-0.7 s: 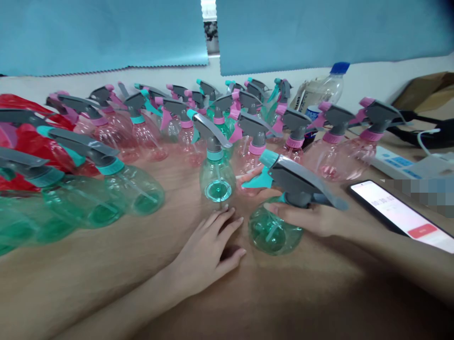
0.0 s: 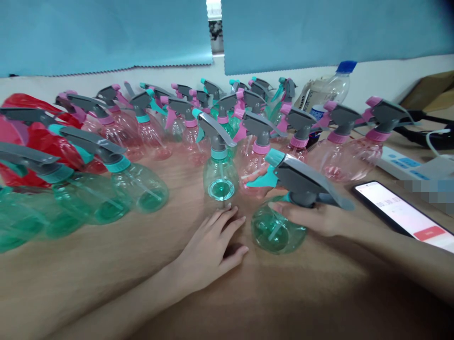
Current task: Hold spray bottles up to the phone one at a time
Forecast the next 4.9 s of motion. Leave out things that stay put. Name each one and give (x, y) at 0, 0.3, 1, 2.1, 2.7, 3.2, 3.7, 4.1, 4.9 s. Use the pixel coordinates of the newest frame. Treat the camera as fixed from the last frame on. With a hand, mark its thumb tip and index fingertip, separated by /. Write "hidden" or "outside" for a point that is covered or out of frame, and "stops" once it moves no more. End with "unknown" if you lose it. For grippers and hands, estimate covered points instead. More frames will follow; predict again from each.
right hand: (275, 205)/(270, 211) (274, 204)/(273, 211) (277, 206)/(259, 186) (272, 204)/(248, 187) (274, 206)/(245, 173) (273, 204)/(258, 200) (277, 204)/(262, 191) (276, 202)/(273, 195) (271, 202)/(253, 177)

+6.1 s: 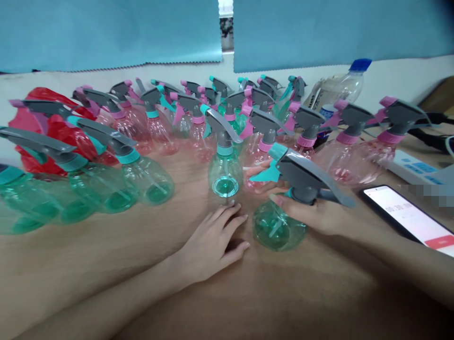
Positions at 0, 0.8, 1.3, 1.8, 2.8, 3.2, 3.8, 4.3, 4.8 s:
right hand: (274, 197)/(255, 170) (276, 201)/(263, 205) (280, 199)/(273, 199) (272, 195)/(249, 189) (258, 201)/(248, 170) (261, 195)/(248, 167) (274, 200)/(248, 181) (279, 200)/(271, 191) (272, 199)/(254, 169)

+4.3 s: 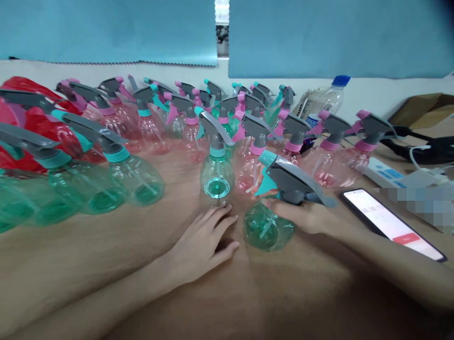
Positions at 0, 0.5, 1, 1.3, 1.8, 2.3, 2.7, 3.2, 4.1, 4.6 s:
green spray bottle with grey and teal trigger: (277, 209) (277, 208) (277, 208) (279, 207) (249, 210) (170, 182) (170, 171) (173, 163) stops
green spray bottle with grey and teal trigger: (216, 163) (216, 163) (216, 163) (216, 163) (216, 163) (216, 163) (216, 163) (216, 163) (218, 181) (267, 224)
left hand: (237, 244)/(238, 218) (236, 243)/(239, 218) (237, 243)/(239, 217) (236, 243)/(238, 217) (211, 253)/(217, 233) (149, 242)/(160, 233) (150, 242)/(161, 233) (152, 241)/(163, 232) (191, 239)/(193, 216) (256, 263)/(257, 204)
right hand: (268, 202)/(260, 192) (261, 201)/(245, 171) (255, 199)/(246, 175) (264, 227)/(264, 162) (247, 238)/(245, 196) (160, 201)/(179, 178) (164, 180)/(175, 166) (195, 201)/(185, 181) (209, 202)/(225, 180) (284, 266)/(262, 209)

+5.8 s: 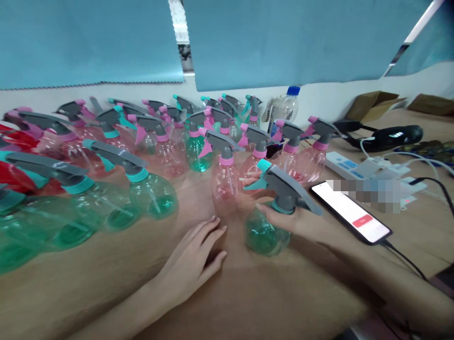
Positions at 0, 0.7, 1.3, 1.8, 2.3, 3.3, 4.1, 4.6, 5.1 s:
green spray bottle with grey and teal trigger: (275, 215) (281, 213) (287, 218) (284, 219) (284, 220) (282, 225) (284, 229) (286, 230) (282, 229)
right hand: (258, 208)/(245, 190) (268, 204)/(259, 200) (276, 208)/(271, 206) (271, 211)/(262, 203) (268, 215)/(262, 207) (269, 217)/(254, 207) (276, 223)/(272, 222) (275, 221)/(267, 216) (270, 225)/(249, 195)

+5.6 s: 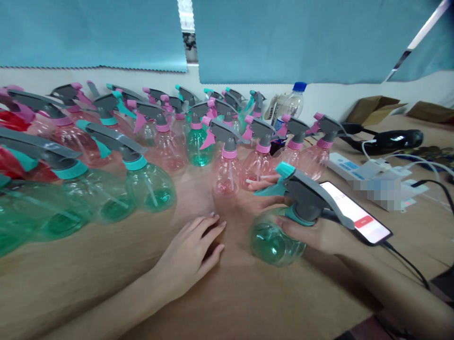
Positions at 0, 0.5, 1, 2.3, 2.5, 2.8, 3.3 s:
right hand: (273, 218)/(255, 181) (272, 215)/(257, 196) (275, 219)/(269, 217) (272, 220)/(256, 181) stops

